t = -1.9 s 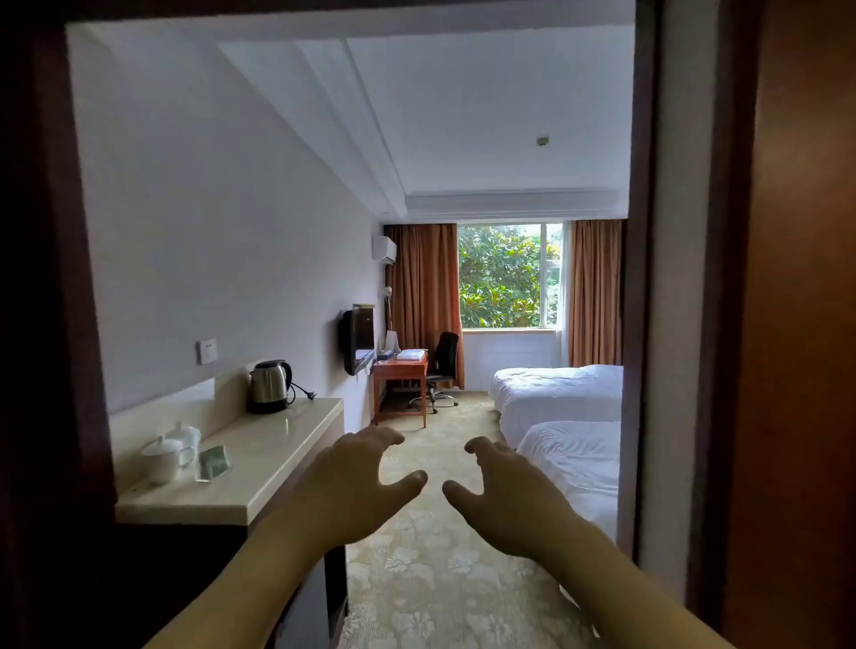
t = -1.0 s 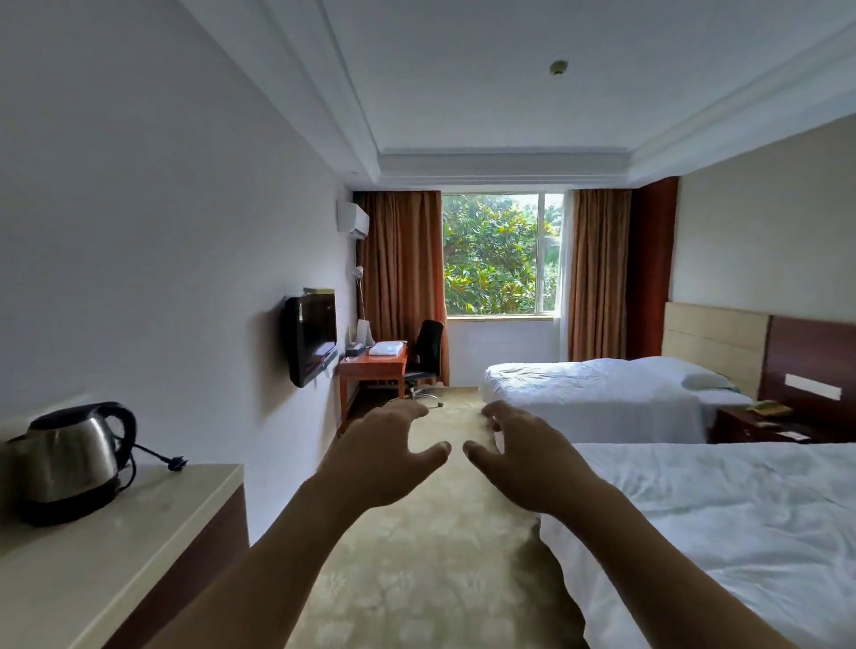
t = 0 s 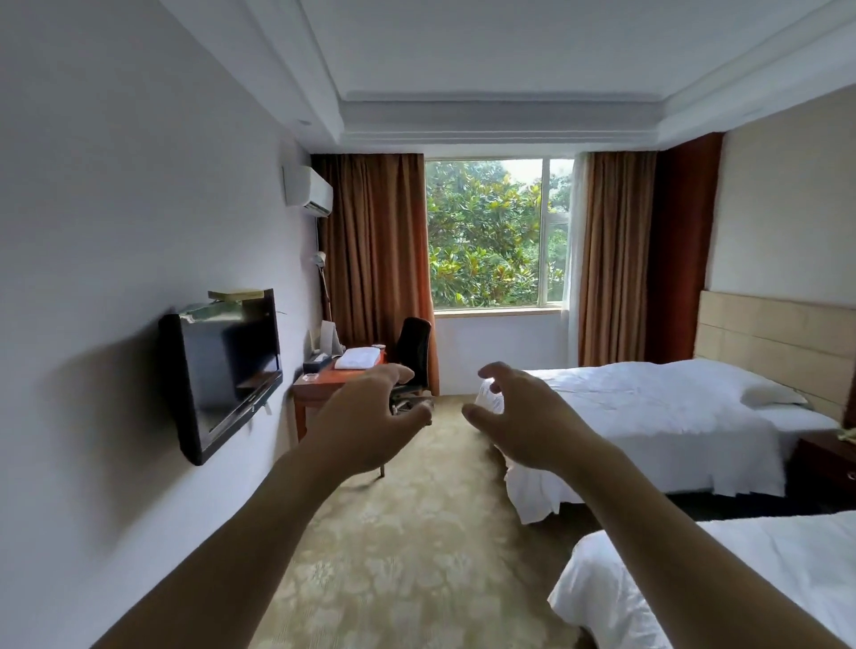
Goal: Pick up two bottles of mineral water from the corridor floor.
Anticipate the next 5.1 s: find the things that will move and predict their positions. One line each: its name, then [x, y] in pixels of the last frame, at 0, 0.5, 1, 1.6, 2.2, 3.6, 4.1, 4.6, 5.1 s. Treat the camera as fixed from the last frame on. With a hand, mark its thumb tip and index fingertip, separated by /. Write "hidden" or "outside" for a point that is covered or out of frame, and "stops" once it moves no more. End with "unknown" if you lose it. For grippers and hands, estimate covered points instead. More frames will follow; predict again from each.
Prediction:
left hand: [432, 404]/[416, 366] [434, 344]/[424, 330] [430, 312]/[423, 304] [400, 292]/[394, 288] [330, 305]/[315, 301] [424, 361]/[436, 362] [454, 442]/[474, 456] outside unknown
right hand: [462, 407]/[476, 372] [446, 344]/[452, 330] [434, 316]/[439, 309] [400, 295]/[403, 291] [331, 307]/[323, 303] [413, 355]/[399, 353] [428, 434]/[415, 447] outside unknown

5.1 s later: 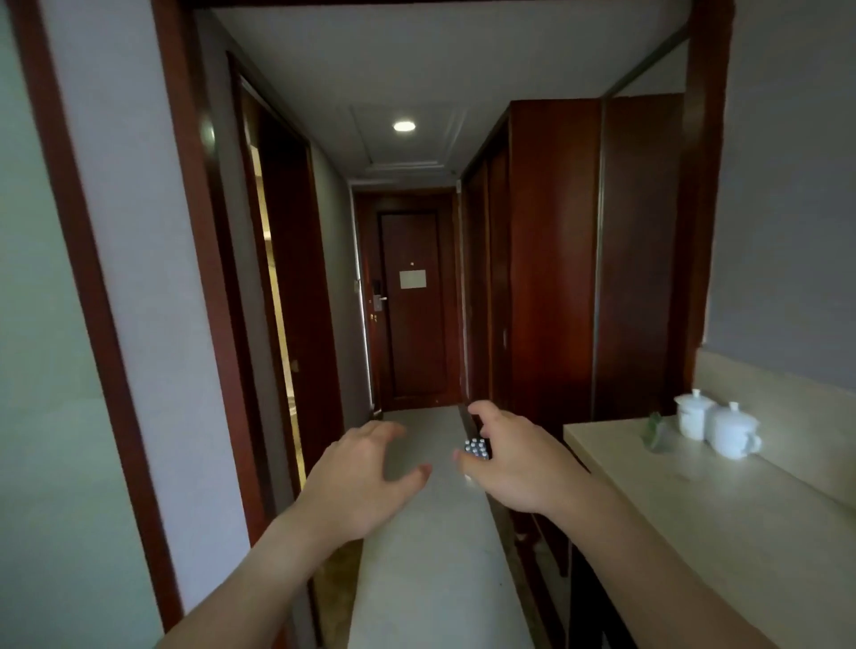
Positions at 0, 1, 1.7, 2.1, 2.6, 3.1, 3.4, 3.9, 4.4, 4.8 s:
clear water bottle with white cap: hidden hidden hidden hidden [468, 456] [468, 456] [468, 456] [468, 456] [466, 456] [467, 388]
clear water bottle with white cap: hidden hidden hidden hidden [475, 456] [475, 456] [475, 456] [475, 456] [475, 456] [476, 391]
left hand: [432, 462]/[409, 421] [414, 320]/[411, 311] [422, 306]/[417, 299] [431, 305]/[429, 301] [451, 334]/[450, 333] [461, 366]/[461, 367] [465, 406]/[466, 407] [468, 453]/[469, 451] [468, 457]/[468, 454] [469, 388]/[470, 387]
right hand: [448, 447]/[464, 403] [424, 318]/[431, 311] [427, 305]/[431, 299] [432, 305]/[437, 300] [452, 333]/[457, 332] [463, 367]/[467, 370] [472, 405]/[476, 408] [468, 453]/[475, 452] [469, 458]/[476, 454] [470, 394]/[472, 391]

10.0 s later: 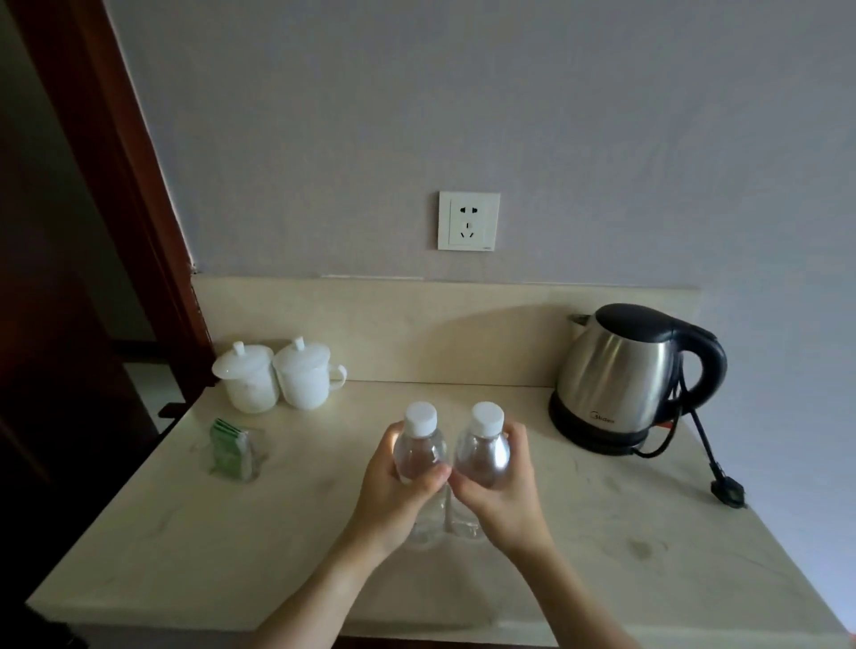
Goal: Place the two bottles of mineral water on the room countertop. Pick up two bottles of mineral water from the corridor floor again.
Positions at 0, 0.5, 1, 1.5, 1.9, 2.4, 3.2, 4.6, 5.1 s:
clear water bottle with white cap: [421, 468] [430, 416] [435, 359] [437, 350] [436, 350] [436, 348] [436, 336] hidden hidden
clear water bottle with white cap: [479, 468] [478, 414] [474, 357] [478, 352] [474, 351] [474, 351] [473, 336] hidden hidden
left hand: [446, 470]/[432, 443] [445, 464]/[437, 435] [445, 405]/[438, 385] [451, 395]/[431, 378] [451, 394]/[432, 377] [454, 391]/[436, 370] [320, 359]/[309, 342] unknown
right hand: [447, 478]/[477, 439] [448, 461]/[462, 442] [455, 401]/[467, 382] [460, 391]/[472, 377] [447, 388]/[473, 375] [453, 392]/[470, 377] [325, 355]/[334, 329] unknown

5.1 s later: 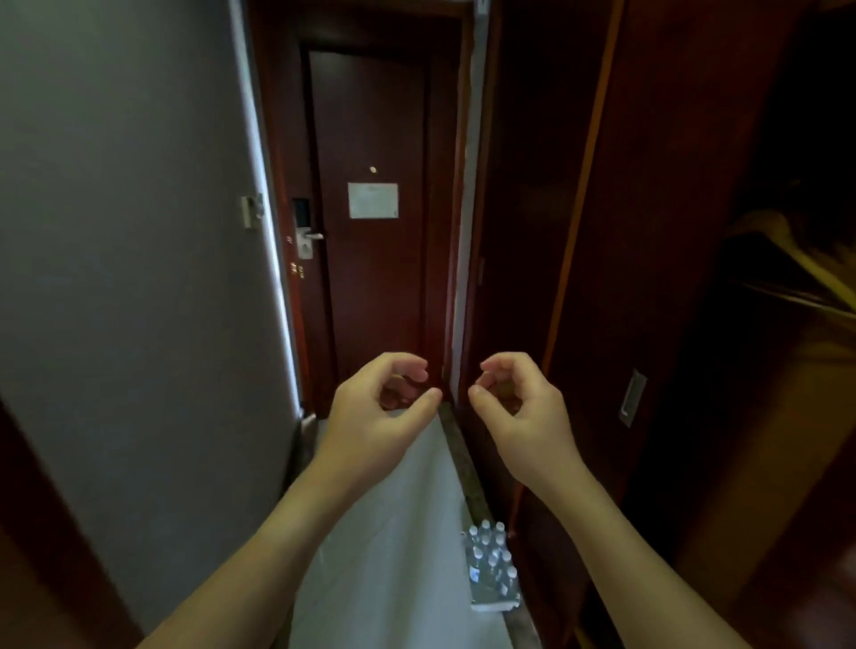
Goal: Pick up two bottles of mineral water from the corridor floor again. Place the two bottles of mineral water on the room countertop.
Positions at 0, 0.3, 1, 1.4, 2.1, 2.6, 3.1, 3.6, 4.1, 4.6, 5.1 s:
clear water bottle with white cap: hidden hidden [480, 549] [480, 549] [477, 547] [486, 389] [499, 253] [555, 221] [700, 292] hidden hidden
clear water bottle with white cap: hidden hidden [493, 552] [493, 552] [493, 559] [506, 398] [533, 252] [601, 228] [760, 391] hidden hidden
left hand: [435, 391]/[431, 367] [446, 345]/[445, 335] [489, 458]/[487, 450] [486, 550]/[480, 530] [481, 555]/[479, 543] [494, 396]/[493, 386] [513, 251]/[509, 242] [566, 219]/[572, 212] [714, 298]/[770, 272] unknown
right hand: [469, 391]/[476, 371] [469, 359]/[474, 343] [510, 447]/[511, 441] [487, 542]/[497, 537] [480, 553]/[493, 548] [493, 395]/[503, 390] [520, 244]/[529, 236] [584, 215]/[604, 206] [733, 325]/[823, 323] unknown

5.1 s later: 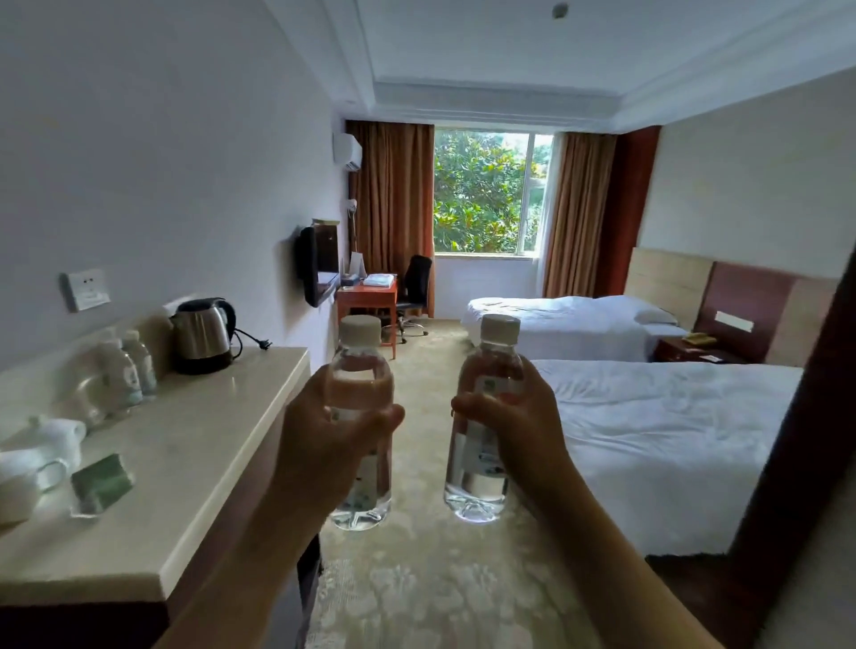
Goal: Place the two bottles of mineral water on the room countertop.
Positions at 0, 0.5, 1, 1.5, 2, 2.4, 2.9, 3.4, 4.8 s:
clear water bottle with white cap: [360, 426] [369, 326] [299, 296] [217, 312] [199, 370] [197, 390] [130, 399] [91, 403] [85, 405]
clear water bottle with white cap: [484, 420] [435, 319] [343, 288] [252, 300] [222, 343] [219, 363] [178, 362] [157, 357] [153, 357]
left hand: [405, 409]/[380, 372] [386, 324]/[371, 309] [312, 292]/[297, 286] [227, 307]/[208, 296] [211, 362]/[199, 359] [217, 388]/[194, 380] [171, 401]/[143, 404] [137, 409]/[111, 410] [129, 410]/[97, 414]
right hand: [448, 399]/[468, 369] [416, 314]/[427, 299] [332, 287]/[334, 275] [245, 301]/[239, 293] [218, 348]/[215, 341] [220, 372]/[213, 363] [186, 380]/[182, 370] [169, 376]/[161, 368] [168, 378]/[158, 366]

